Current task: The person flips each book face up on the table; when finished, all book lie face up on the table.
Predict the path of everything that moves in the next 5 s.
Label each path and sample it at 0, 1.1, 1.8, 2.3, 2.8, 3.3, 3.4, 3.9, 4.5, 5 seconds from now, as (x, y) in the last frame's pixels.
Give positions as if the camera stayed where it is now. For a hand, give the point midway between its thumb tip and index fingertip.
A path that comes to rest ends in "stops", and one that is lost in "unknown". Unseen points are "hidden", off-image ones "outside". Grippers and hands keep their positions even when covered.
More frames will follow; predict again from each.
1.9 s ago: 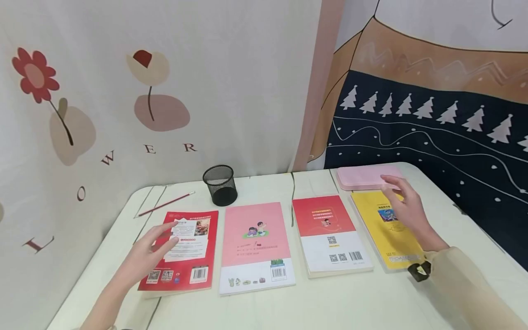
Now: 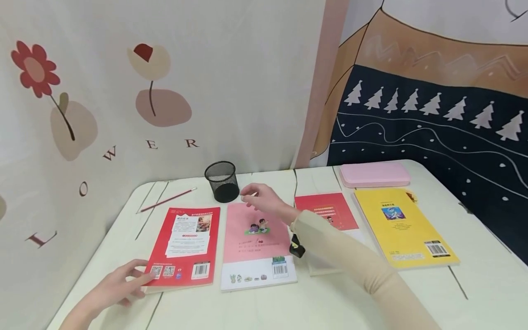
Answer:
red storybook with colorful illustrated cover: (184, 246) (184, 246) (184, 246) (185, 247) (183, 242) (183, 234) (184, 233) (183, 231) (179, 233) (174, 227)
left hand: (144, 271) (143, 275) (143, 279) (144, 282) (139, 277) (138, 269) stops
right hand: (233, 197) (203, 209) (207, 207) (206, 208) (205, 202) (210, 194) (211, 193) (209, 185) (206, 185) (207, 177)

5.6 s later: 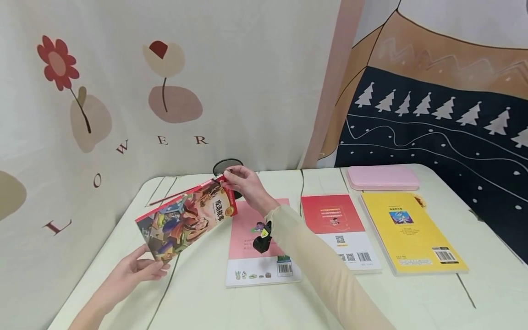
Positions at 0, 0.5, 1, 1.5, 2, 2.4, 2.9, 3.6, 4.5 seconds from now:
red storybook with colorful illustrated cover: (186, 218) (187, 219) (188, 217) (180, 212) (169, 206) (173, 212) (178, 225) (185, 237) (184, 243)
left hand: (155, 251) (154, 250) (151, 258) (149, 251) (143, 249) (134, 244) (114, 242) (132, 259) (133, 274)
right hand: (217, 173) (218, 174) (219, 174) (220, 188) (218, 194) (220, 197) (220, 202) (221, 201) (210, 207)

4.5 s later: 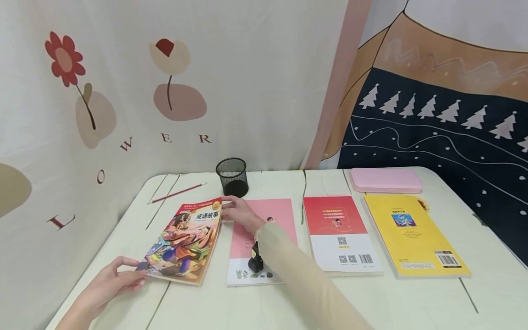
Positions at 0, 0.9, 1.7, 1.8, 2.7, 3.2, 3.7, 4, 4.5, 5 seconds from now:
left hand: (134, 271) (134, 279) (171, 256) (177, 254) (216, 256) (222, 259) (226, 264) stops
right hand: (212, 206) (211, 207) (223, 197) (227, 197) (267, 204) (280, 199) stops

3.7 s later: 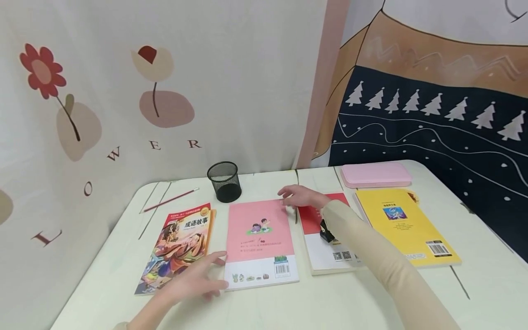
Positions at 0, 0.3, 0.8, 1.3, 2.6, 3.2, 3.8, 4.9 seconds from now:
pink and white book with cartoon children: (259, 243) (259, 243) (260, 242) (259, 241) (261, 233) (260, 230) (262, 225) (262, 220)
left hand: (221, 269) (222, 272) (221, 273) (221, 270) (216, 258) (216, 257) (216, 259) (224, 262)
right hand: (272, 199) (271, 201) (271, 200) (272, 197) (278, 191) (280, 188) (280, 177) (281, 163)

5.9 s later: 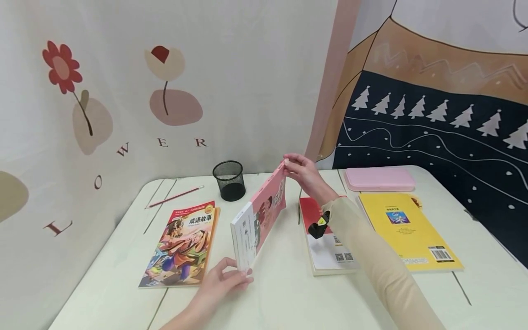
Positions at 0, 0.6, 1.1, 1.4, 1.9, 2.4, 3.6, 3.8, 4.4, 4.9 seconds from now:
pink and white book with cartoon children: (262, 215) (256, 224) (251, 233) (252, 237) (252, 242) (253, 243) stops
left hand: (238, 271) (249, 280) (256, 285) (258, 287) (260, 289) (261, 290) (252, 293) (243, 281) (212, 263) (210, 265)
right hand: (278, 159) (257, 165) (242, 176) (240, 183) (240, 194) (241, 201) (262, 207) (269, 210) (282, 213) (283, 215)

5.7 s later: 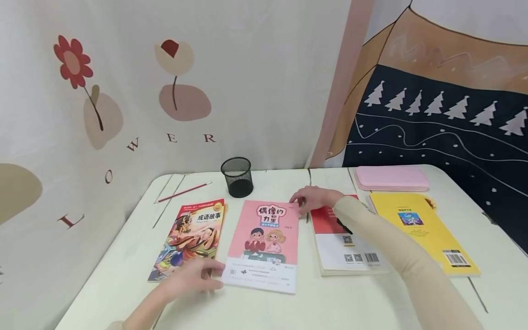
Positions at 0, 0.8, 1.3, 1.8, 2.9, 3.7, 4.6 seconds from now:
left hand: (218, 277) (219, 283) (223, 284) (223, 283) (242, 266) (277, 246) (307, 249)
right hand: (286, 210) (285, 204) (282, 203) (282, 203) (313, 191) (349, 191) (347, 196)

